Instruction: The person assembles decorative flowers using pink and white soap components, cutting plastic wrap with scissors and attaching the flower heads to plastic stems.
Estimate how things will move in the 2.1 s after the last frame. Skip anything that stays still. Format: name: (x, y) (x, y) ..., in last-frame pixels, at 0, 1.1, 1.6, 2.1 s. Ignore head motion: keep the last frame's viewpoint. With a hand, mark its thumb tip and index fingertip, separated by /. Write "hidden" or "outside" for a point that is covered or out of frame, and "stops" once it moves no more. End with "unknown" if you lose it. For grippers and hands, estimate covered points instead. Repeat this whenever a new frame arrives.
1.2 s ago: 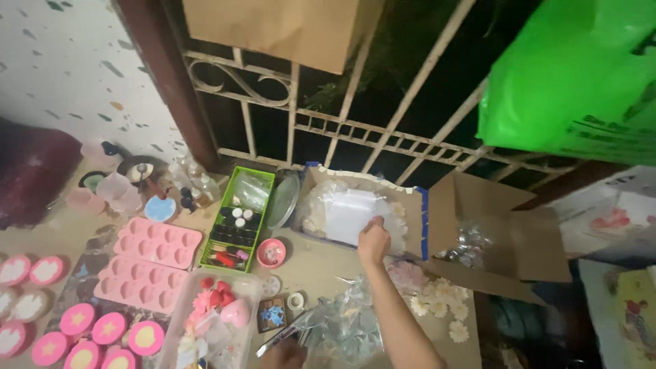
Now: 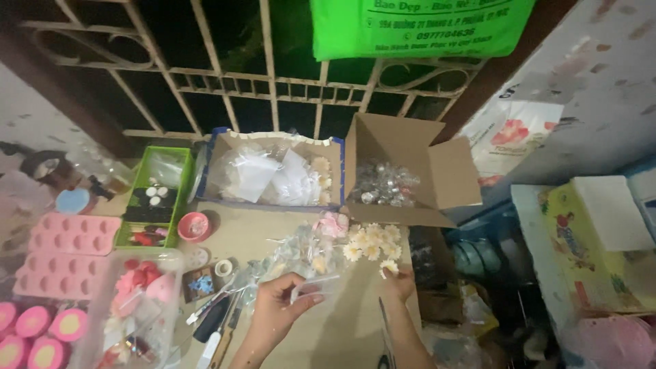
white sheer drawstring pouch: (317, 288) (316, 347) (312, 328) (304, 292)
white daisy soap flower: (388, 269) (334, 295) (313, 331) (305, 301)
left hand: (318, 297)/(310, 294) (315, 286)/(325, 304) (303, 276)/(321, 289) (257, 252)/(288, 244)
right hand: (385, 268)/(397, 270) (340, 291)/(341, 276) (319, 337)/(309, 313) (350, 264)/(351, 266)

